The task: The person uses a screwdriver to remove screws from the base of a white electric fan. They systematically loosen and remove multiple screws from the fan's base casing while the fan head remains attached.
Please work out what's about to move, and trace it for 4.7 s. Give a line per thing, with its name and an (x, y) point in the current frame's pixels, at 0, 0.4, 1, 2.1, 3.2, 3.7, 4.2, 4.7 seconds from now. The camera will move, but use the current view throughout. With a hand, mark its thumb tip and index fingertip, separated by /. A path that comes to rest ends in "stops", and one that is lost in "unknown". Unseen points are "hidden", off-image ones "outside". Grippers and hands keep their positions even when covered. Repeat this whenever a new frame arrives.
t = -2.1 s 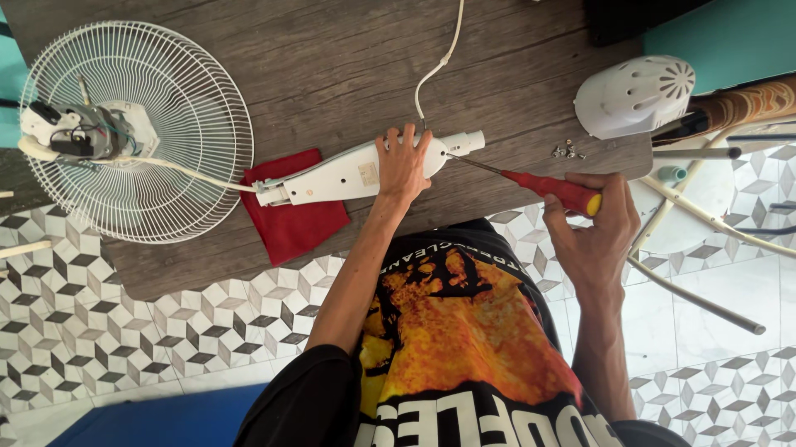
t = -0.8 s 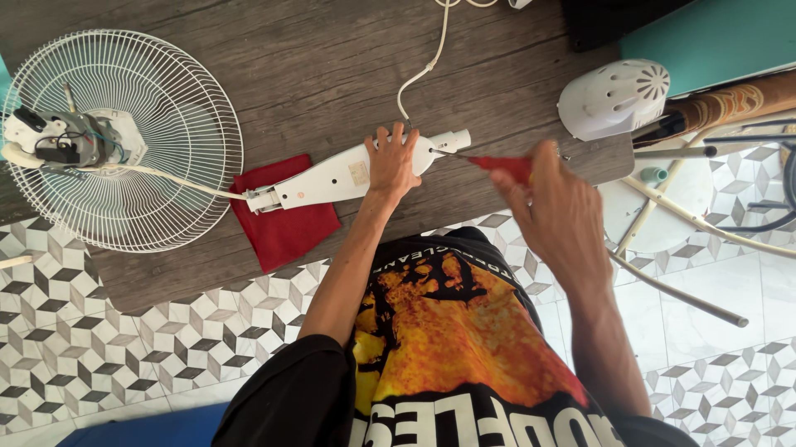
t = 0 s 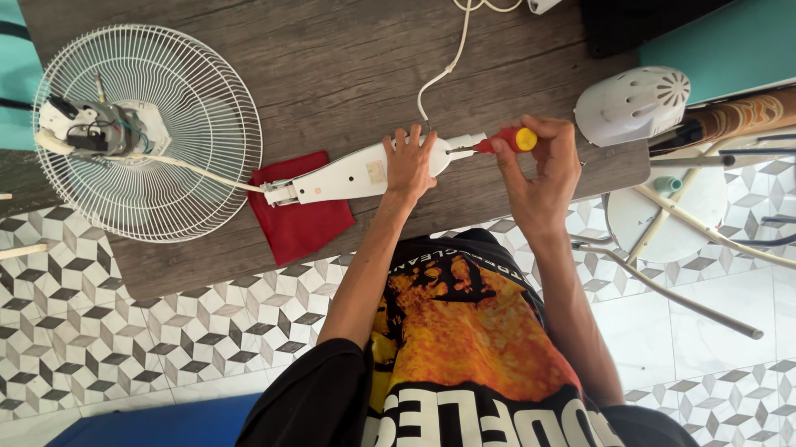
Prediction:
red screwdriver with yellow cap: (488, 145) (492, 158) (503, 150) (500, 135) (502, 192) (486, 197) (485, 201) (499, 183)
left hand: (430, 181)/(433, 134) (432, 182)/(432, 134) (433, 182)/(433, 133) (433, 188)/(433, 140) (432, 187)/(433, 141) (440, 172)/(441, 145) (435, 168)/(437, 151) (427, 190)/(423, 134)
right hand: (497, 141)/(525, 123) (522, 138)/(537, 140) (534, 146)/(541, 136) (507, 122)/(519, 118) (522, 234)/(528, 193) (503, 215)/(531, 188) (491, 233)/(509, 223) (518, 187)/(537, 199)

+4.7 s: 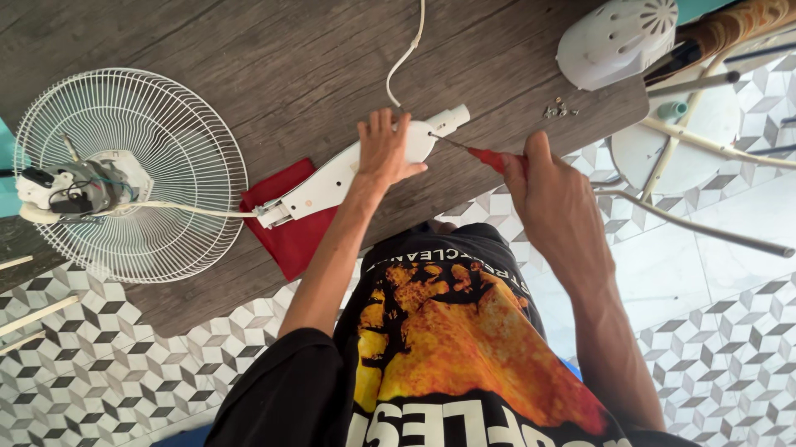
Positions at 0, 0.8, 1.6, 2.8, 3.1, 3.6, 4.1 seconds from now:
red screwdriver with yellow cap: (485, 156) (466, 199) (447, 211) (437, 228) (435, 228) (437, 226) (437, 216)
white fan base casing: (361, 168) (350, 163) (341, 161) (337, 155) stops
left hand: (424, 171)/(406, 115) (408, 166)/(401, 123) (391, 157)/(397, 127) (391, 159)/(398, 128) (393, 162)/(399, 127) (391, 161)/(398, 127) (390, 156)/(395, 122)
right hand: (506, 157)/(529, 163) (484, 235)/(490, 237) (451, 248)/(465, 241) (448, 247)/(437, 252) (452, 251)/(434, 252) (454, 250)/(438, 261) (439, 252)/(448, 244)

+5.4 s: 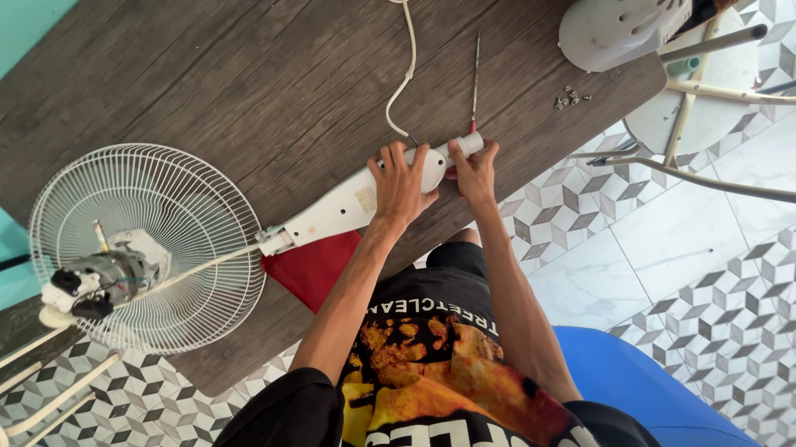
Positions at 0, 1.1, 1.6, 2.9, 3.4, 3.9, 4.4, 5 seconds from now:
red screwdriver with yellow cap: (473, 125) (471, 120) (491, 125) (410, 181) (395, 187) (385, 191) (494, 192) (434, 244)
white fan base casing: (371, 195) (372, 190) (369, 190) (365, 182) (369, 170) (375, 168) (373, 160) (377, 158)
left hand: (434, 193)/(423, 146) (385, 209)/(364, 167) (387, 209)/(362, 163) (379, 190)/(363, 143) (388, 180)/(369, 124) (393, 182)/(376, 114) (394, 179)/(363, 127) (396, 173)/(370, 114)
right hand: (451, 140)/(478, 143) (447, 141)/(469, 143) (493, 180)/(502, 178) (381, 202)/(435, 162) (364, 203)/(431, 171) (365, 196)/(405, 183) (529, 177)/(521, 179) (374, 244)/(358, 205)

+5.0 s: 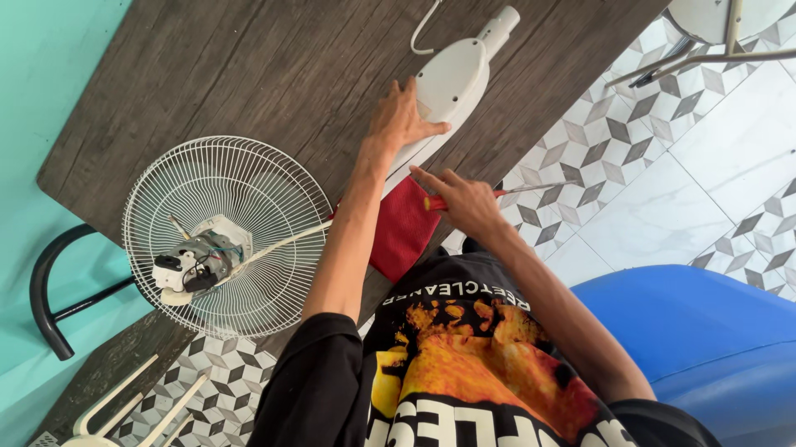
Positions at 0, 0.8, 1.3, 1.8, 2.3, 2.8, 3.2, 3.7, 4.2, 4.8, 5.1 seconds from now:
red screwdriver with yellow cap: (500, 192) (489, 192) (478, 200) (539, 116) (534, 119) (519, 124) (527, 129) (525, 152) (515, 179) (505, 193) (497, 198)
left hand: (445, 131)/(406, 77) (438, 141)/(408, 81) (433, 144)/(406, 82) (436, 144)/(416, 86) (438, 144)/(417, 84) (438, 144)/(417, 84) (437, 145)/(418, 82) (432, 144)/(419, 82) (432, 142)/(426, 83) (422, 142)/(422, 86) (421, 139)/(417, 86)
right hand: (436, 206)/(414, 169) (425, 192)/(403, 163) (470, 197)/(468, 184) (620, 77)/(605, 111) (606, 79)/(595, 110) (564, 89)/(559, 112) (549, 127)/(572, 132) (542, 183)/(541, 167) (546, 201)/(545, 204) (532, 223)/(543, 199) (528, 215)/(506, 232)

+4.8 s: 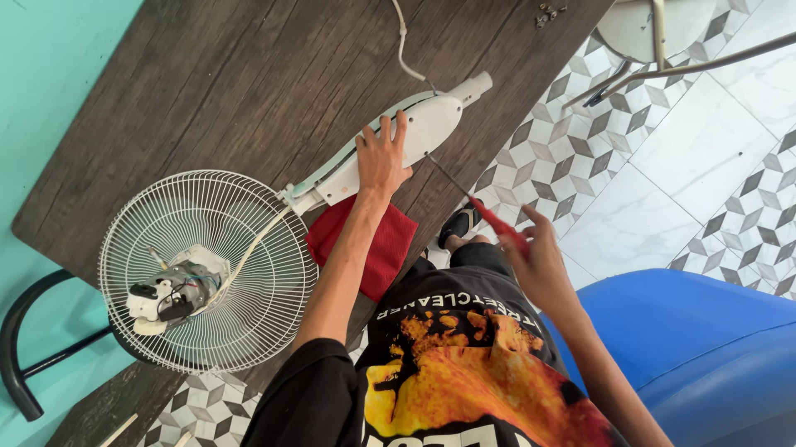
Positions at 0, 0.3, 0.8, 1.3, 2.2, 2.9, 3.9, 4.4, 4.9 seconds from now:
red screwdriver with yellow cap: (481, 209) (476, 214) (469, 218) (469, 228) (466, 229) (461, 230) (463, 226) (481, 209) (486, 203)
right hand: (509, 237)/(518, 213) (507, 229)/(486, 247) (479, 252)/(495, 250) (486, 244)/(470, 253) (475, 247)/(472, 251) (472, 247)/(462, 251) (479, 239)/(467, 241) (495, 218)/(482, 228) (494, 222)/(496, 217)

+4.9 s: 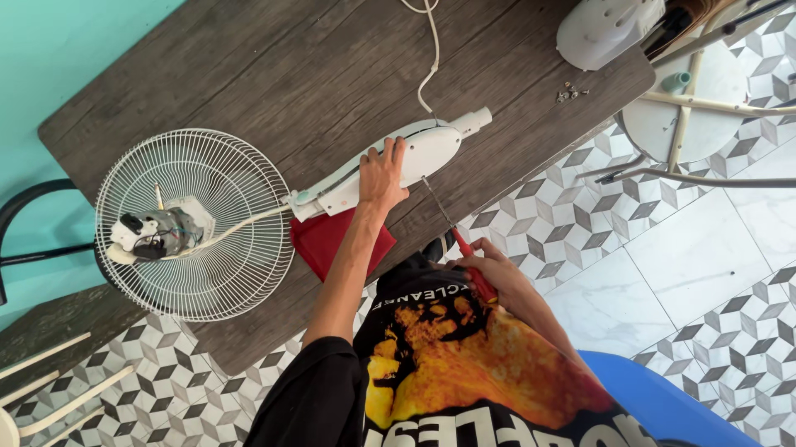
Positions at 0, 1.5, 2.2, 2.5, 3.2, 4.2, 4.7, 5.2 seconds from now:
red screwdriver with yellow cap: (460, 240) (468, 241) (468, 240) (467, 243) (466, 244) (510, 179) (482, 155) (482, 157)
white fan base casing: (391, 166) (392, 172) (393, 171) (393, 172) (393, 173) (392, 175) (408, 171) (417, 164)
left hand: (402, 188)/(398, 138) (403, 192)/(398, 143) (404, 190)/(397, 142) (402, 191)/(398, 143) (401, 191)/(397, 143) (408, 193)/(397, 143) (423, 189)/(405, 142) (421, 160)/(415, 138)
right hand: (463, 259)/(466, 255) (485, 251)/(464, 256) (489, 252)/(472, 257) (478, 256)/(473, 259) (478, 255)/(466, 259) (477, 209)/(487, 201) (431, 182)/(460, 172) (444, 162)/(452, 156)

